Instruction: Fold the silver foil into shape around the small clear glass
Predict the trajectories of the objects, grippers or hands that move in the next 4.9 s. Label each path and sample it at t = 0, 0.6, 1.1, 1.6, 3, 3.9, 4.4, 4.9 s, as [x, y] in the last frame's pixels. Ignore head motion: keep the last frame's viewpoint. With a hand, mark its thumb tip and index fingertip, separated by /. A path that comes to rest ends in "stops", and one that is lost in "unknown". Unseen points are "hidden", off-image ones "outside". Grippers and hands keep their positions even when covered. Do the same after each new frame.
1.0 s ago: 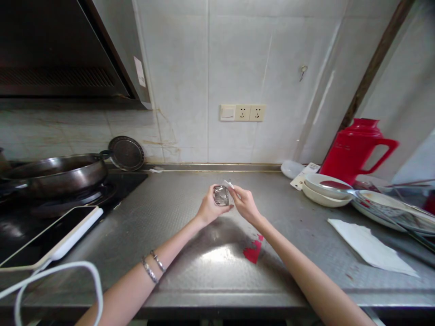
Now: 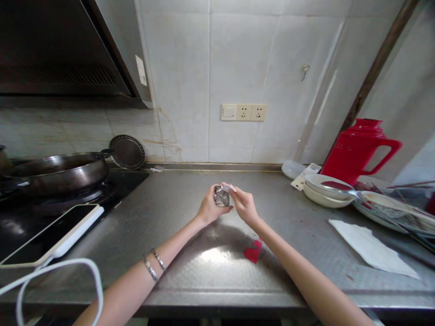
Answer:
small silvery-white folded sheet: [228, 188] [227, 188] [224, 198] [223, 198] [225, 195] [224, 197] [224, 197] [221, 201]
right hand: [230, 192]/[222, 186] [230, 193]/[223, 188] [228, 198]/[219, 196] [226, 200]/[216, 194] [230, 199]/[221, 192] [229, 200]/[218, 193] [229, 200]/[218, 194] [229, 203]/[216, 199]

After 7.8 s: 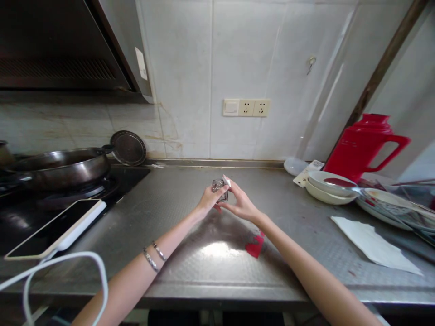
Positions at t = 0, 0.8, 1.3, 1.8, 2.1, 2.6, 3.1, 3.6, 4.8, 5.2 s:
small clear glass: [220, 190] [223, 192] [224, 195] [226, 197] [228, 198] [225, 196] [228, 199] [224, 196] [223, 192] [220, 188]
small silvery-white folded sheet: [227, 181] [230, 180] [231, 182] [228, 192] [231, 185] [227, 193] [230, 187] [227, 194] [229, 191] [230, 188]
left hand: [229, 186]/[227, 190] [233, 208]/[218, 175] [233, 207]/[224, 184] [232, 208]/[227, 185] [233, 211]/[227, 185] [232, 208]/[226, 185] [231, 210]/[225, 185] [233, 207]/[224, 185] [235, 203]/[223, 183] [232, 196]/[222, 185]
right hand: [221, 204]/[222, 178] [222, 195]/[222, 187] [230, 185]/[228, 194] [230, 197]/[219, 192] [232, 187]/[230, 197] [230, 193]/[221, 191] [231, 188]/[229, 196] [229, 196]/[220, 191] [230, 193]/[222, 187] [231, 192]/[223, 190]

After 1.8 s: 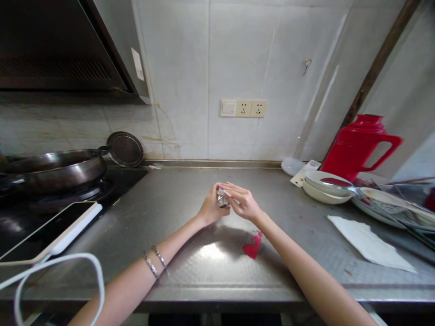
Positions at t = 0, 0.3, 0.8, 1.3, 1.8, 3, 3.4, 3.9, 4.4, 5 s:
small clear glass: [223, 197] [225, 199] [223, 197] [225, 200] [222, 197] [220, 192] [217, 189] [219, 193] [218, 192] [218, 188]
small silvery-white folded sheet: [225, 193] [228, 186] [224, 194] [227, 187] [224, 194] [226, 192] [227, 189] [211, 182] [219, 189] [232, 170]
left hand: [230, 209]/[224, 185] [230, 212]/[224, 186] [230, 209]/[224, 186] [228, 211]/[223, 186] [230, 208]/[222, 186] [233, 204]/[220, 184] [229, 197]/[220, 185] [227, 202]/[220, 188] [228, 201]/[221, 187] [233, 195]/[221, 186]
right hand: [227, 198]/[216, 193] [229, 187]/[227, 198] [227, 194]/[218, 192] [228, 189]/[226, 197] [226, 197]/[217, 192] [227, 194]/[219, 188] [228, 193]/[220, 190] [216, 183]/[209, 185] [220, 193]/[210, 188] [237, 170]/[234, 182]

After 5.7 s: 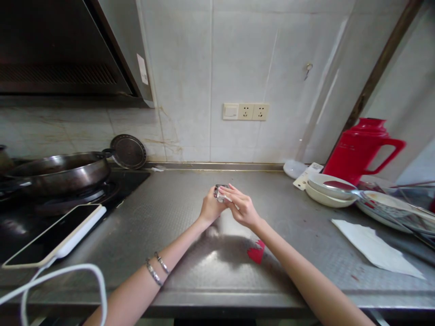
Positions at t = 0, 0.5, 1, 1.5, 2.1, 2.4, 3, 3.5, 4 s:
small silvery-white folded sheet: [222, 195] [238, 184] [229, 193] [231, 191] [229, 188] [236, 183] [232, 183] [232, 184] [228, 188]
left hand: [230, 201]/[223, 194] [237, 203]/[227, 193] [233, 202]/[226, 193] [231, 197]/[225, 191] [230, 192]/[222, 190] [235, 197]/[227, 194] [237, 207]/[221, 182] [235, 210]/[225, 187] [232, 206]/[222, 189]
right hand: [228, 202]/[217, 193] [243, 184]/[237, 181] [232, 196]/[223, 188] [235, 193]/[226, 186] [230, 194]/[223, 187] [238, 184]/[231, 183] [229, 192]/[225, 188] [230, 187]/[225, 190] [228, 192]/[221, 194]

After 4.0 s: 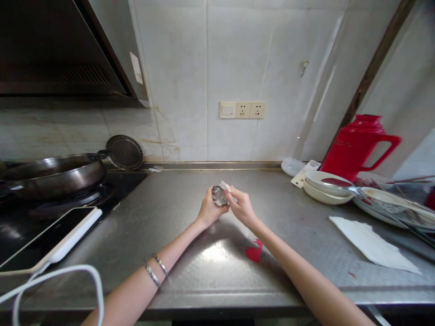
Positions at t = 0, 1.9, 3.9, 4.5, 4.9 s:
small silvery-white folded sheet: [225, 187] [226, 189] [221, 198] [222, 195] [231, 187]
right hand: [225, 192]/[218, 194] [229, 192]/[220, 190] [226, 204]/[215, 197] [227, 203]/[216, 196] [232, 191]/[226, 194]

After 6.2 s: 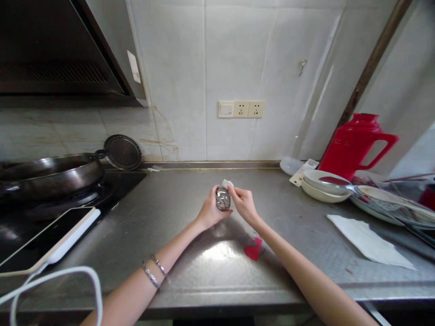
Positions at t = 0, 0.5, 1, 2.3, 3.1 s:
small silvery-white folded sheet: [228, 185] [220, 197] [228, 186] [223, 194] [223, 194]
right hand: [229, 187]/[231, 202] [223, 202]/[213, 194] [231, 189]/[233, 203] [224, 199]/[215, 195] [226, 199]/[217, 199]

